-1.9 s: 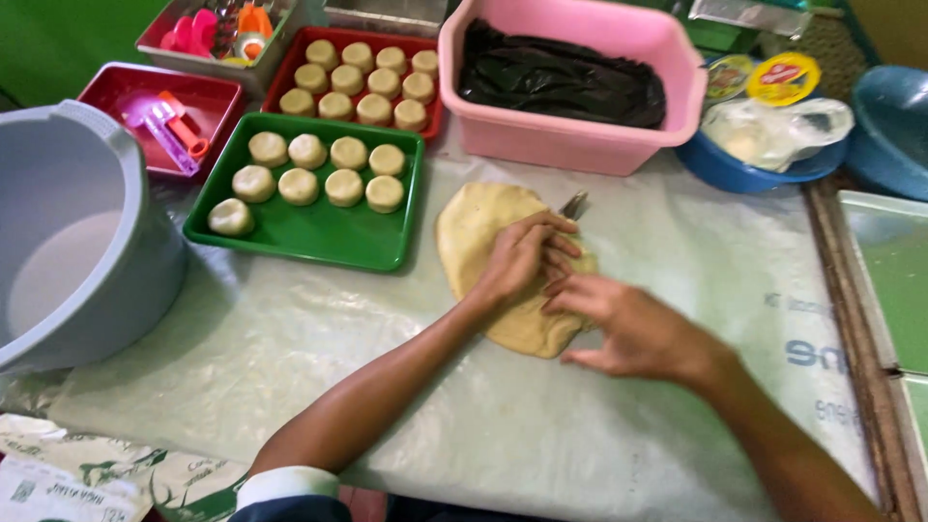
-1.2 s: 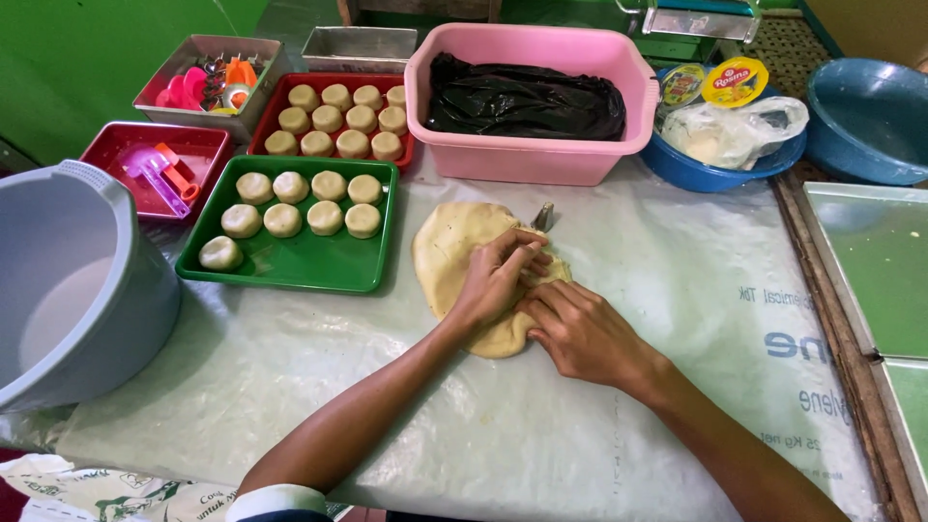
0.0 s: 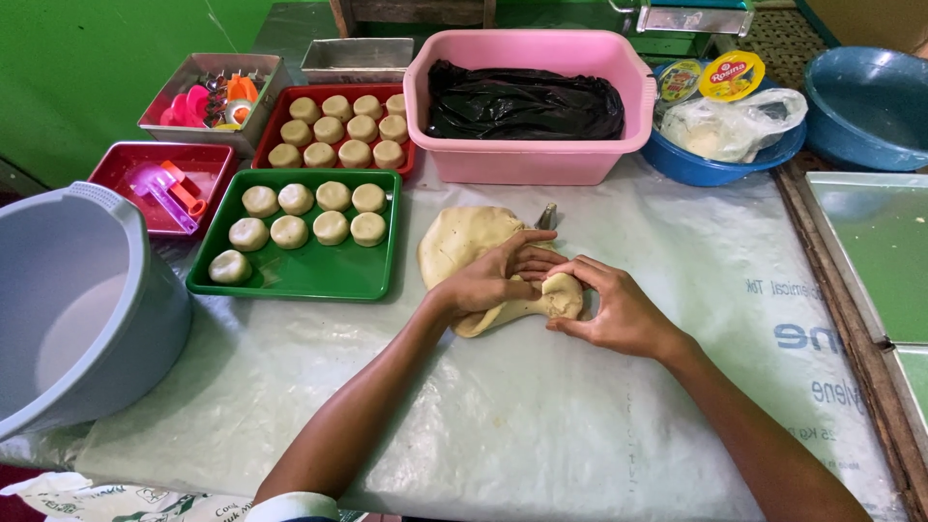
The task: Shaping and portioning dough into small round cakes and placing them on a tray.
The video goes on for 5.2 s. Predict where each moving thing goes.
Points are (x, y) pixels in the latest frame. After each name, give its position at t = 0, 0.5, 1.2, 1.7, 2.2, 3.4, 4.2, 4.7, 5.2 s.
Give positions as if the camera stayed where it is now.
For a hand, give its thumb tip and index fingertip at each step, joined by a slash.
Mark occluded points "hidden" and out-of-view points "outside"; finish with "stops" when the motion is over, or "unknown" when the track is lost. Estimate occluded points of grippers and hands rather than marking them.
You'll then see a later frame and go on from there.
small hand-sized dough portion: (563, 294) (568, 298) (592, 274) (609, 254) (552, 260) hidden (528, 261) stops
left hand: (536, 303)/(552, 234) (537, 300)/(557, 238) (537, 298)/(559, 238) (553, 266)/(559, 237) (589, 263)/(572, 224) (513, 204)/(521, 273) (530, 229)/(547, 239) (546, 243)/(550, 253) (542, 238)/(548, 251)
right hand: (551, 329)/(545, 277) (558, 316)/(553, 281) (579, 293)/(579, 258) (612, 245)/(611, 231) (571, 272)/(561, 238) (572, 285)/(569, 272) (563, 315)/(562, 299) (572, 302)/(564, 294) (571, 325)/(563, 296)

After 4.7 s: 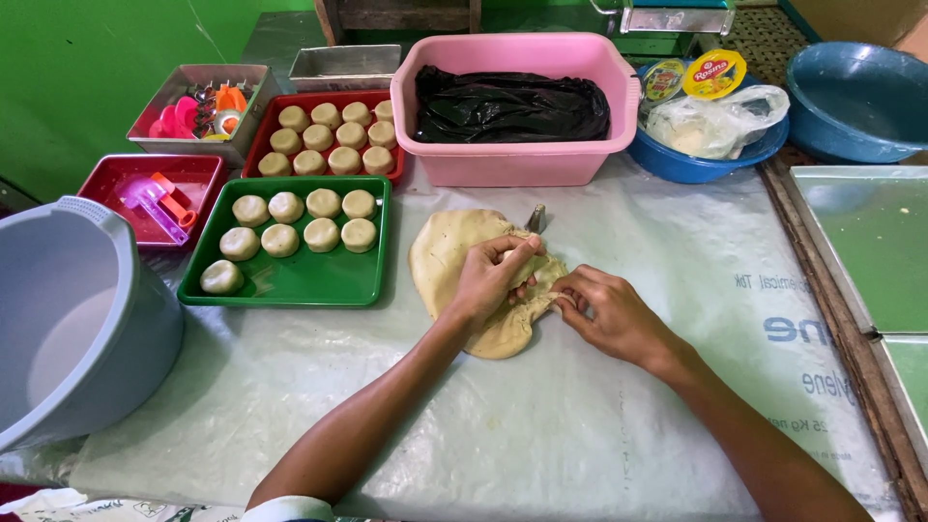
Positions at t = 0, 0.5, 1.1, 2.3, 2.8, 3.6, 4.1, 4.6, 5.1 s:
small hand-sized dough portion: (519, 265) (520, 266) (519, 268) (496, 257) (509, 263) (526, 259) (538, 256) (498, 259) (490, 252)
left hand: (536, 242)/(541, 253) (532, 237)/(538, 251) (526, 240)/(538, 251) (521, 220)/(520, 279) (506, 220)/(521, 278) (476, 201)/(515, 217) (478, 206)/(514, 209) (520, 245)/(539, 222) (507, 213)/(514, 264)
right hand: (563, 301)/(556, 293) (563, 324)/(555, 295) (589, 273)/(587, 250) (564, 281)/(564, 265) (559, 280)/(561, 259) (543, 219)/(560, 258) (523, 262)/(513, 249) (496, 278)/(513, 210) (540, 242)/(537, 218)

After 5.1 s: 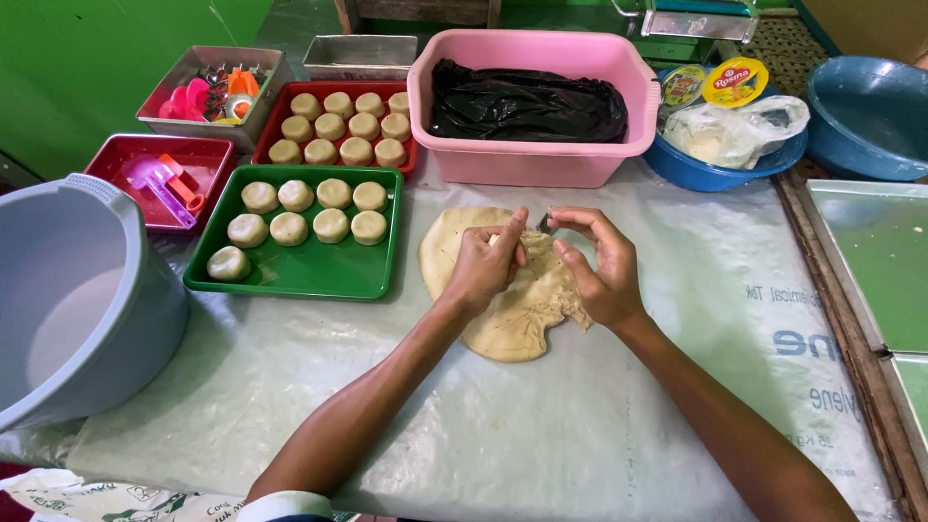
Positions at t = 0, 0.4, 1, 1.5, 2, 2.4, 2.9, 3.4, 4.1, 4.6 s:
small hand-sized dough portion: (502, 249) (508, 250) (518, 260) (540, 253) (562, 246) (581, 240) (520, 263) (510, 261) (507, 252) (508, 262)
left hand: (521, 211)/(525, 263) (534, 219)/(529, 274) (523, 208)/(542, 252) (493, 209)/(564, 224) (534, 240)/(533, 211) (526, 229)/(534, 238) (535, 230)/(550, 239) (535, 230)/(535, 228) (532, 226)/(530, 228) (506, 231)/(518, 216)
right hand: (555, 242)/(552, 217) (564, 233)/(554, 224) (541, 252)/(540, 223) (535, 247)/(531, 245) (567, 229)/(577, 285) (589, 230)/(571, 216) (516, 271)/(510, 236) (548, 246)/(551, 213) (539, 256)/(533, 252) (526, 269)/(524, 250)

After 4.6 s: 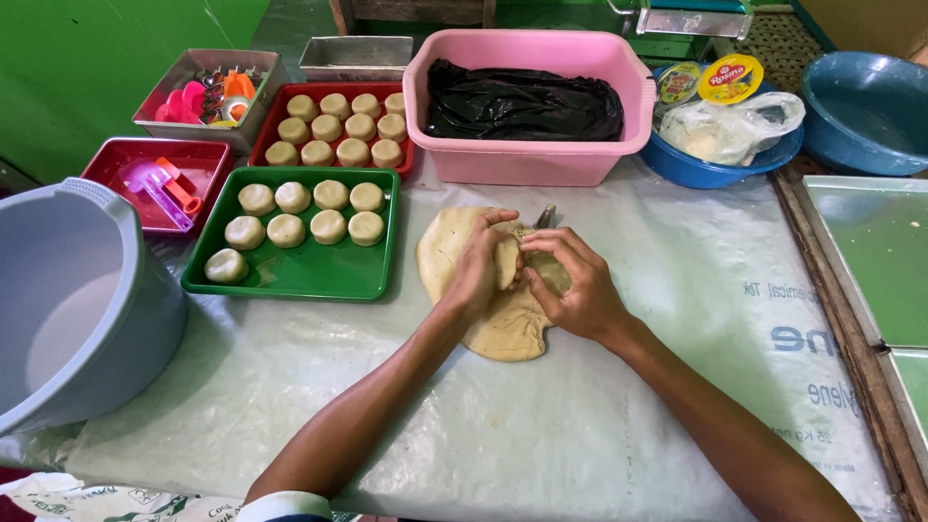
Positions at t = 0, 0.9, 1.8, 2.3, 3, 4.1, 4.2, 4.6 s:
small hand-sized dough portion: (506, 261) (515, 257) (507, 278) (513, 276) (508, 254) (595, 264) (593, 266) (567, 266)
left hand: (503, 230)/(516, 214) (507, 238)/(514, 205) (531, 235)/(528, 219) (542, 289)/(546, 250) (533, 239)/(545, 241) (503, 210)/(531, 229) (501, 212)/(537, 231) (515, 230)/(545, 242)
right hand: (524, 268)/(521, 248) (512, 284)/(512, 229) (515, 293)/(514, 269) (514, 294)/(518, 241) (553, 251)/(550, 226) (558, 229)/(557, 252) (554, 234)/(568, 273) (538, 248)/(539, 273)

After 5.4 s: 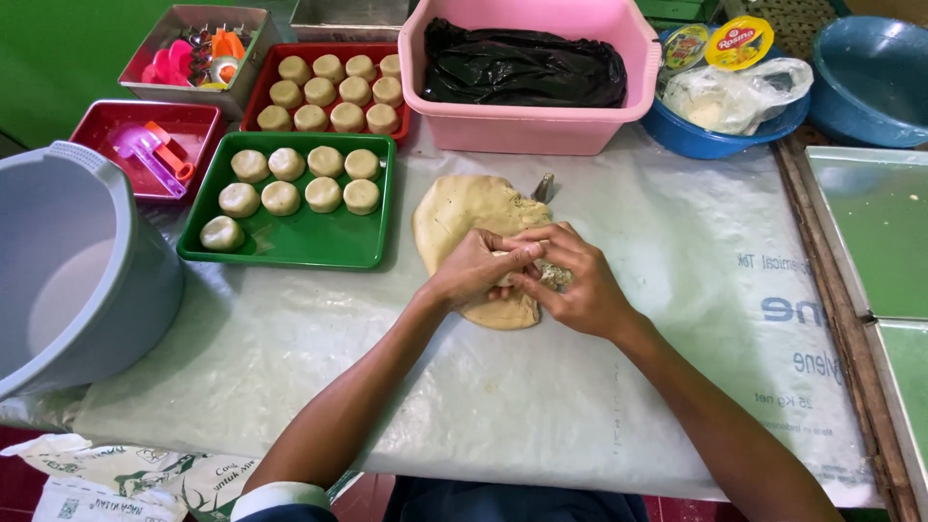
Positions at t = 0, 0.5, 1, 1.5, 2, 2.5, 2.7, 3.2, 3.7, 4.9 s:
small hand-sized dough portion: (506, 265) (508, 274) (499, 261) (491, 253) (489, 253) (483, 247) (490, 246) (522, 238) (563, 227) (539, 267)
left hand: (538, 252)/(539, 261) (538, 243)/(523, 285) (523, 223)/(513, 268) (505, 235)/(524, 225) (504, 238)/(522, 236) (507, 211)/(505, 272) (514, 208)/(517, 266) (457, 188)/(528, 201) (465, 184)/(502, 197) (521, 244)/(530, 181)
right hand: (507, 279)/(508, 257) (517, 273)/(515, 270) (542, 244)/(543, 231) (537, 259)/(541, 247) (542, 275)/(539, 273) (532, 276)/(541, 277) (530, 262)/(532, 253) (496, 232)/(495, 211) (519, 187)/(550, 241) (548, 228)/(530, 147)

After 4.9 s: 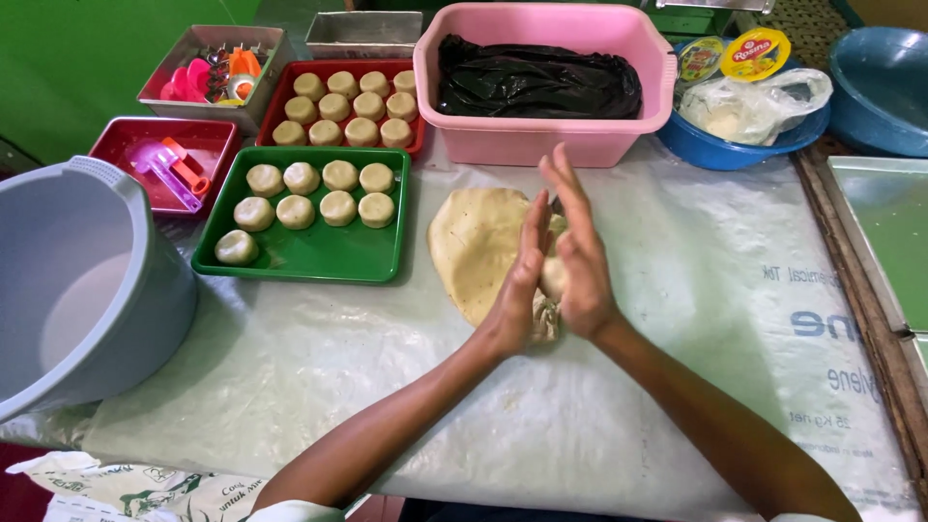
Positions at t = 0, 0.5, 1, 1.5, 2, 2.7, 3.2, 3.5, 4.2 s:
small hand-sized dough portion: (552, 276) (516, 265) (494, 272) hidden hidden hidden (590, 274) hidden hidden
left hand: (535, 253)/(542, 190) (494, 243)/(490, 170) (463, 213)/(446, 150) (531, 281)/(511, 160) (620, 326)/(577, 198) (589, 305)/(553, 179) (629, 339)/(588, 198) (508, 222)/(477, 152) (529, 211)/(488, 150)
right hand: (562, 236)/(541, 156) (531, 271)/(516, 185) (515, 256)/(483, 212) (538, 239)/(491, 242) (607, 201)/(551, 171) (594, 193)/(548, 163) (622, 183)/(580, 147) (526, 253)/(507, 210) (581, 233)/(521, 181)

